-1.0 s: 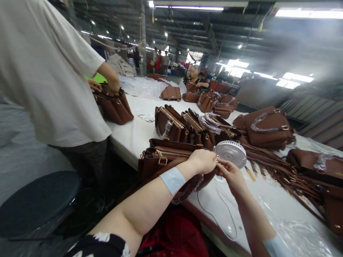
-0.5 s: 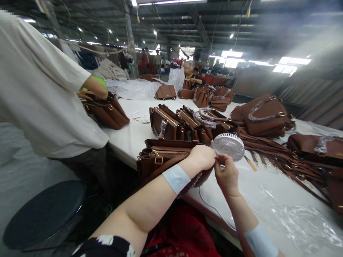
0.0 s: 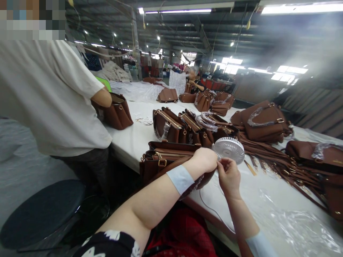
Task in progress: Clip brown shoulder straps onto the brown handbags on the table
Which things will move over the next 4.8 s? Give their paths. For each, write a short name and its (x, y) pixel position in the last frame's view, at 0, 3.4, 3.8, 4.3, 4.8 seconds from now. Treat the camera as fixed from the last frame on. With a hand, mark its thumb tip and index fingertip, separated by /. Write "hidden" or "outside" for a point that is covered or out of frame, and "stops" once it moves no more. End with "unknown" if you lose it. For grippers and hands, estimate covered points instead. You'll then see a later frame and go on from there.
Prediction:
brown leather handbag: (171, 166) outside stops
brown handbag with gold dragonfly: (169, 127) (169, 127) (169, 127) (161, 134) (142, 161)
left hand: (216, 162)/(212, 163) (140, 204)/(137, 198) (136, 205)/(135, 199) (134, 203)/(133, 197) (145, 156)/(136, 150)
right hand: (218, 161)/(221, 161) (280, 171)/(276, 176) (194, 141)/(193, 139) (166, 131)/(167, 130) (147, 172)/(144, 170)

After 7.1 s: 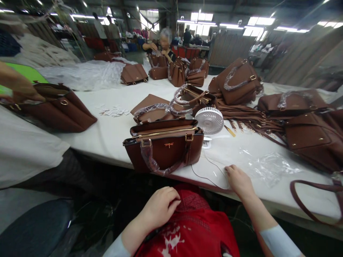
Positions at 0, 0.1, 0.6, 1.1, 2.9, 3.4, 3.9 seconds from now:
brown shoulder strap with gold buckle: hidden hidden hidden hidden (251, 125) (293, 97) hidden
left hand: (178, 202)/(179, 204) (179, 203)/(180, 205) (176, 204)/(178, 209) (176, 206)/(178, 211) unknown
right hand: (230, 172)/(225, 170) (229, 170)/(226, 171) (229, 156)/(229, 157) (250, 132)/(247, 133) (249, 124)/(246, 122) (305, 87)/(304, 87) unknown

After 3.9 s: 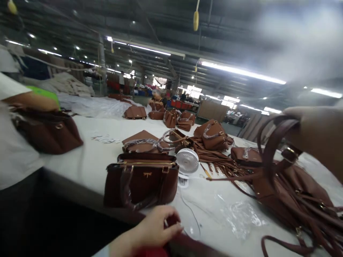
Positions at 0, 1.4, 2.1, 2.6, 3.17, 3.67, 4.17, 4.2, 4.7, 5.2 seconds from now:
brown shoulder strap with gold buckle: (279, 146) outside outside outside outside outside outside outside outside outside
left hand: (183, 232)/(180, 229) outside outside outside outside outside outside outside outside outside
right hand: (265, 127)/(279, 134) outside outside outside outside outside outside outside outside outside

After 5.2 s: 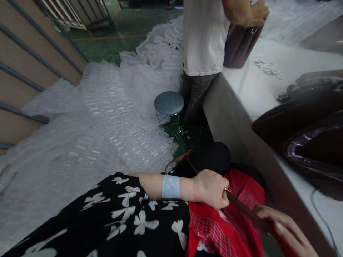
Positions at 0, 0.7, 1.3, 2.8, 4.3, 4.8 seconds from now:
brown shoulder strap with gold buckle: (236, 202) (249, 200) (245, 176) (240, 168) (256, 174) (264, 178)
left hand: (228, 196)/(222, 191) (228, 187)/(229, 185) (226, 173)/(230, 175) (237, 164)/(239, 164) (238, 152)/(243, 152) (231, 163)/(227, 159)
right hand: (267, 218)/(262, 225) (284, 227)/(274, 233) outside/(302, 181) (275, 238)/(279, 222) (290, 197)/(266, 183) (299, 195)/(280, 183)

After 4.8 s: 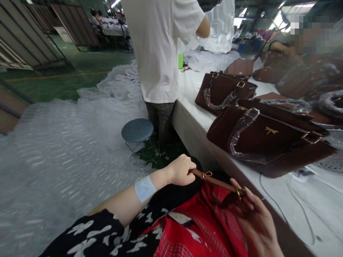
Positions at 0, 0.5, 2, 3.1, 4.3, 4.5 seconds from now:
brown shoulder strap with gold buckle: (220, 183) (219, 180) (215, 185) (206, 183) stops
right hand: (245, 189)/(234, 183) (242, 189)/(234, 186) (258, 194)/(248, 187) (226, 189)/(226, 186) (233, 186)/(234, 188) (239, 186)/(237, 186)

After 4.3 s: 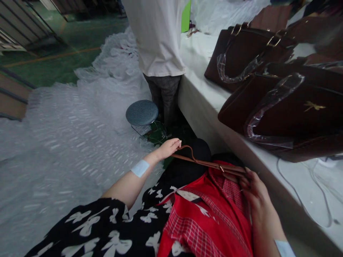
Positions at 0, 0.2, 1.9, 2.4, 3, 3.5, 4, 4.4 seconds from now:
brown shoulder strap with gold buckle: (214, 166) (214, 167) (222, 170) (214, 168) (212, 170) (209, 171) (209, 175) (199, 168)
left hand: (183, 142)/(180, 148) (182, 144)/(181, 150) (208, 166)/(205, 164) (182, 160)/(181, 157) (182, 162)/(179, 160) (173, 159)/(172, 158) (173, 163)/(172, 159) (175, 161)/(175, 160)

